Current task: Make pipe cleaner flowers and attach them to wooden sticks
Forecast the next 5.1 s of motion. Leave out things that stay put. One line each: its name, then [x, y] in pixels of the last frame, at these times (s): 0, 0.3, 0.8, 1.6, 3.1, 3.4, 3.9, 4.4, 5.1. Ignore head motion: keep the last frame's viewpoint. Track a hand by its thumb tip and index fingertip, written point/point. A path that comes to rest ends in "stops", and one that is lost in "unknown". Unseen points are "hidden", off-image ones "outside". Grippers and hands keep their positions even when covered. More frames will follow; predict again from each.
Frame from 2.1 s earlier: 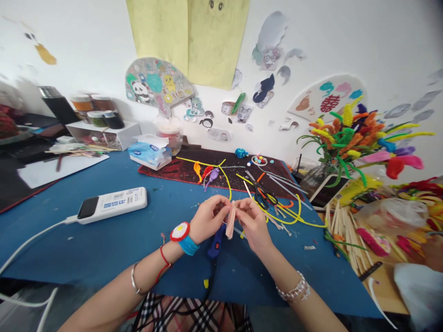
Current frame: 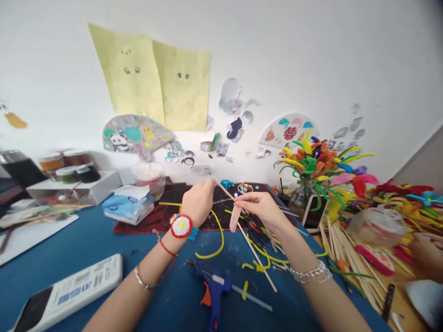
pale pink pipe cleaner: [235, 213] [237, 193] [237, 198] [231, 195] [229, 197] [228, 196] [232, 197] [237, 194] [240, 199]
left hand: [215, 189]/[215, 188] [226, 173]/[232, 175] [239, 188]/[238, 189] [232, 184]/[232, 186] [233, 187]/[231, 186] [233, 187]/[229, 186] [235, 187]/[237, 187] [237, 188]/[238, 187] [242, 193]/[242, 190]
right hand: [237, 203]/[234, 200] [243, 184]/[239, 182] [242, 189]/[239, 188] [239, 189]/[232, 186] [235, 197]/[234, 209] [235, 194]/[234, 202] [238, 190]/[235, 190] [242, 187]/[237, 191] [242, 190]/[240, 194]

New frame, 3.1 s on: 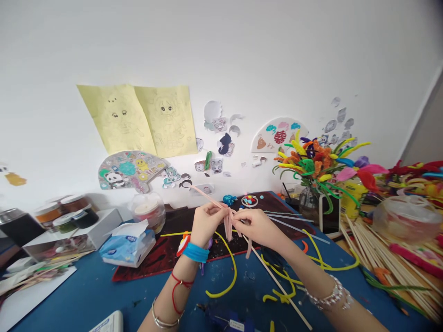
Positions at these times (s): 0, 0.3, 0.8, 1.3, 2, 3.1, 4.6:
pale pink pipe cleaner: [228, 221] [227, 220] [231, 220] [236, 216] [241, 220] [234, 213] [240, 213]
left hand: [230, 209]/[229, 207] [230, 209]/[227, 209] [232, 208]/[235, 207] [235, 209]/[236, 208] [241, 214]/[241, 210] [237, 212]/[238, 219] [238, 217]/[241, 224]
right hand: [234, 220]/[237, 235] [233, 216]/[235, 225] [236, 211]/[234, 211] [240, 208]/[235, 212] [241, 210]/[240, 215] [241, 215]/[239, 218] [240, 210]/[243, 215]

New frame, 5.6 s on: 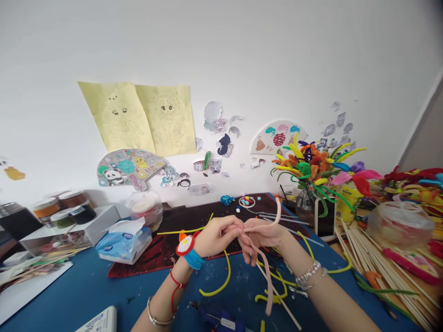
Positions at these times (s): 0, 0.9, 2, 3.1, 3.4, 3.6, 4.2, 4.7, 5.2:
pale pink pipe cleaner: [248, 232] [236, 233] [232, 225] [224, 236] [227, 228] [234, 220] [235, 220] [231, 227] [232, 227]
left hand: [243, 230]/[245, 234] [233, 229]/[230, 234] [232, 219]/[233, 218] [230, 226]/[232, 234] [230, 217]/[232, 222] [235, 222]/[232, 220] [237, 223]/[238, 232] [231, 216]/[241, 224] [235, 219]/[242, 227]
right hand: [244, 230]/[249, 245] [236, 233]/[239, 238] [235, 223]/[236, 225] [237, 222]/[232, 227] [241, 218]/[238, 221] [240, 219]/[239, 223] [241, 219]/[239, 223] [240, 213]/[239, 218] [241, 211]/[239, 213]

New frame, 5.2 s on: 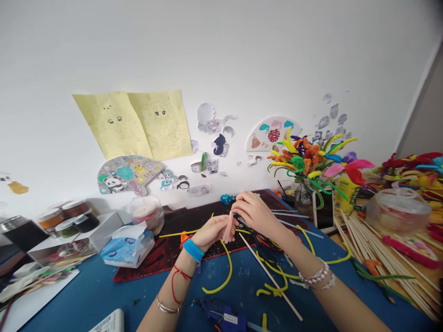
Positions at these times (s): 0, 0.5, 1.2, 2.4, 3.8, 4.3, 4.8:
pale pink pipe cleaner: [229, 225] [231, 218] [232, 220] [234, 225] [228, 211] [224, 222] [224, 222]
left hand: [231, 217]/[238, 224] [234, 215]/[238, 216] [234, 217]/[235, 217] [233, 217]/[235, 219] [227, 211]/[230, 213] [227, 213]/[227, 209] [224, 210]/[222, 208]
right hand: [236, 209]/[235, 211] [239, 206]/[231, 204] [233, 212]/[230, 213] [235, 212]/[228, 211] [238, 214]/[229, 213] [236, 211]/[230, 211] [231, 215]/[225, 215]

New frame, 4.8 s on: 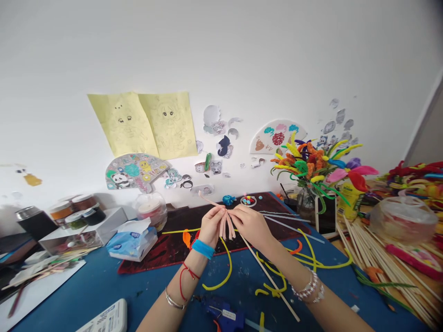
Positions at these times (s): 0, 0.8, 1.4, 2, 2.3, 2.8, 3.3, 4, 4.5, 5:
pale pink pipe cleaner: [226, 220] [233, 233] [243, 228] [238, 227] [234, 223] [229, 223] [221, 222] [228, 225] [231, 226] [232, 222]
left hand: [227, 210]/[225, 207] [228, 213]/[228, 224] [240, 218]/[240, 220] [240, 218]/[245, 221] [233, 214]/[237, 217] [228, 211]/[232, 213] [219, 207]/[223, 217] [228, 217]/[232, 219] [230, 219]/[234, 221] [231, 216]/[235, 230]
right hand: [233, 214]/[227, 214] [231, 225]/[230, 228] [240, 213]/[238, 215] [238, 210]/[235, 210] [235, 211]/[230, 207] [235, 219]/[228, 207] [227, 227]/[220, 223] [229, 219]/[231, 230] [229, 226]/[232, 236] [230, 219]/[233, 232]

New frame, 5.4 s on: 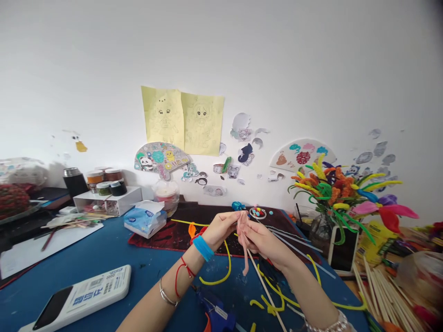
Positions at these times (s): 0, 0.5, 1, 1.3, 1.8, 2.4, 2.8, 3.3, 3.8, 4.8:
pale pink pipe cleaner: [242, 227] [242, 234] [240, 240] [240, 238] [237, 241] [251, 242] [251, 239] [242, 221] [248, 236] [258, 255]
left hand: [241, 213]/[248, 219] [240, 220]/[247, 223] [239, 224]/[242, 225] [240, 219]/[243, 222] [237, 235]/[237, 237] [247, 244]/[243, 253] [253, 241]/[244, 250] [244, 222]/[246, 230] [252, 238]/[244, 248] [257, 262]/[263, 265]
right hand: [241, 223]/[240, 235] [237, 230]/[241, 243] [235, 232]/[239, 246] [235, 232]/[239, 244] [240, 245]/[247, 261] [258, 234]/[253, 244] [259, 229]/[256, 232] [255, 231]/[254, 229] [256, 231]/[250, 236] [258, 247]/[256, 248]

